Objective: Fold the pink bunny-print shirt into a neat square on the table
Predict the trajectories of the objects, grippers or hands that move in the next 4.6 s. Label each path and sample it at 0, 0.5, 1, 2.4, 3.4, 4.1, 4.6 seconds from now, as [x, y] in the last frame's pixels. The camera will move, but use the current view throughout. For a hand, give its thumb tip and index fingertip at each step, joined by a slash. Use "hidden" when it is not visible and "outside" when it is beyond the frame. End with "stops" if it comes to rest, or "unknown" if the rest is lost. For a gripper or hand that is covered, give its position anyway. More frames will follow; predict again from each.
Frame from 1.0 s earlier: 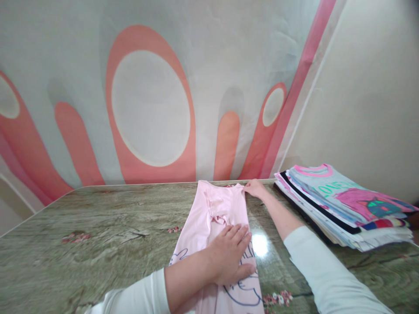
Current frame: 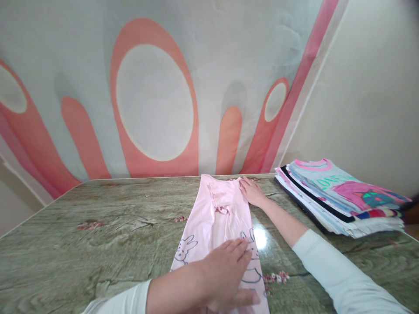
pink bunny-print shirt: [219, 235] [220, 238] [224, 240] [235, 241] [232, 236] [232, 238] [232, 241]
left hand: [262, 298]/[255, 254] [232, 240]/[234, 240] [219, 231]/[219, 212] [220, 204]/[220, 206] [204, 185]/[200, 190] [216, 187]/[220, 184] [214, 202]/[215, 191]
right hand: [242, 188]/[240, 181] [232, 195]/[234, 186] [232, 194]/[233, 184] [232, 215]/[235, 213] [233, 209]/[231, 205] [225, 221]/[220, 207] [234, 210]/[227, 203]

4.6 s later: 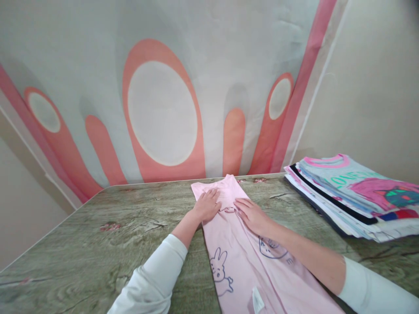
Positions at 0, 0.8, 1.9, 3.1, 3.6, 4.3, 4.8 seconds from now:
pink bunny-print shirt: [240, 242] [224, 236] [224, 235] [224, 237] [225, 246] [222, 262] [227, 255]
left hand: [221, 203]/[221, 192] [225, 207]/[224, 195] [205, 192]/[207, 189] [228, 204]/[223, 193] [214, 201]/[213, 191] [208, 243]/[212, 227] [213, 233]/[215, 217]
right hand: [240, 211]/[233, 204] [236, 192]/[233, 194] [239, 177]/[237, 177] [235, 180]/[234, 178] [226, 195]/[226, 186] [225, 236]/[222, 234] [220, 262]/[225, 265]

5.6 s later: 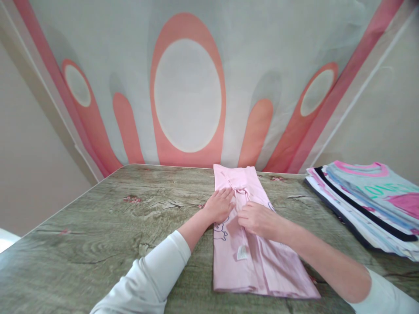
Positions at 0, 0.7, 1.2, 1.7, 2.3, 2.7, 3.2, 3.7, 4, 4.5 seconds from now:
pink bunny-print shirt: [247, 222] [246, 222] [246, 221] [245, 223] [247, 221] [246, 215] stops
left hand: [234, 204]/[235, 192] [236, 205]/[235, 192] [239, 208]/[235, 192] [242, 221]/[239, 205] [243, 222]/[239, 204] [243, 213]/[240, 197] [243, 211]/[240, 195] unknown
right hand: [241, 224]/[244, 227] [257, 205]/[252, 205] [254, 219]/[247, 210] [254, 215]/[248, 206] [254, 260]/[246, 259] [248, 258]/[248, 261] [252, 253]/[253, 257] [254, 276]/[245, 268] [259, 247]/[250, 245] [262, 222]/[252, 218]

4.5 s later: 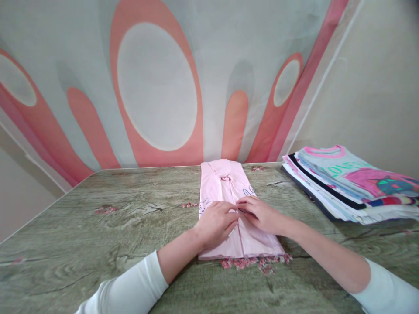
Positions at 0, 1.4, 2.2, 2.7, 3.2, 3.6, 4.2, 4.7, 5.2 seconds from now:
pink bunny-print shirt: [230, 207] [230, 218] [229, 217] [232, 215] [228, 195] [228, 195] [228, 193] stops
left hand: [239, 224]/[243, 221] [197, 275]/[215, 274] [211, 260]/[230, 253] [210, 245]/[225, 242] [211, 172]/[216, 174] [210, 180]/[211, 173] [207, 182]/[205, 168] [242, 209]/[244, 193] [253, 224]/[252, 201]
right hand: [245, 214]/[235, 211] [276, 254]/[257, 250] [261, 239]/[248, 231] [277, 227]/[265, 227] [243, 179]/[242, 181] [245, 180]/[241, 180] [246, 178]/[241, 177] [248, 177]/[247, 175] [262, 209]/[259, 188]

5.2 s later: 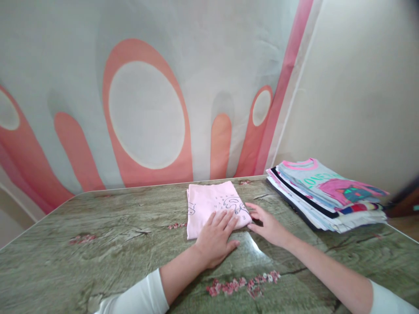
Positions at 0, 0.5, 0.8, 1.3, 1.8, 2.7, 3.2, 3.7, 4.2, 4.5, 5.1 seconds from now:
left hand: [241, 244]/[239, 218] [238, 241]/[238, 219] [239, 241]/[238, 219] [239, 242]/[237, 221] [228, 236]/[230, 220] [192, 229]/[193, 218] [191, 223]/[193, 218] [194, 196]/[198, 194] [193, 189]/[193, 190] [187, 186]/[191, 184] [200, 202]/[199, 191]
right hand: [250, 226]/[246, 205] [249, 223]/[245, 211] [247, 222]/[245, 215] [228, 209]/[222, 200] [238, 189]/[239, 182] [199, 189]/[195, 187] [199, 190]/[198, 189] [201, 187]/[200, 185] [199, 190]/[200, 189] [199, 191]/[197, 191] [212, 185]/[208, 177]

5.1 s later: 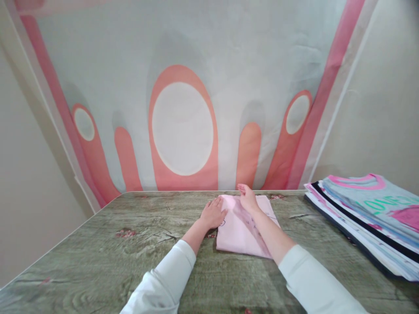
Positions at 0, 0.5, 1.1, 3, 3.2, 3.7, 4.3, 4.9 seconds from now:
pink bunny-print shirt: [247, 224] [247, 224] [250, 224] [257, 265] [255, 261] [253, 254] [258, 254] [257, 253]
left hand: [227, 211]/[226, 199] [226, 208]/[225, 199] [220, 199]/[220, 198] outside/[236, 307] [227, 228]/[233, 227] [220, 200]/[224, 194] stops
right hand: [240, 194]/[235, 185] [273, 200]/[272, 197] [266, 200]/[268, 196] outside/[289, 312] [250, 234]/[249, 233] [239, 212]/[240, 214] [305, 234]/[317, 242] [252, 206]/[258, 211]

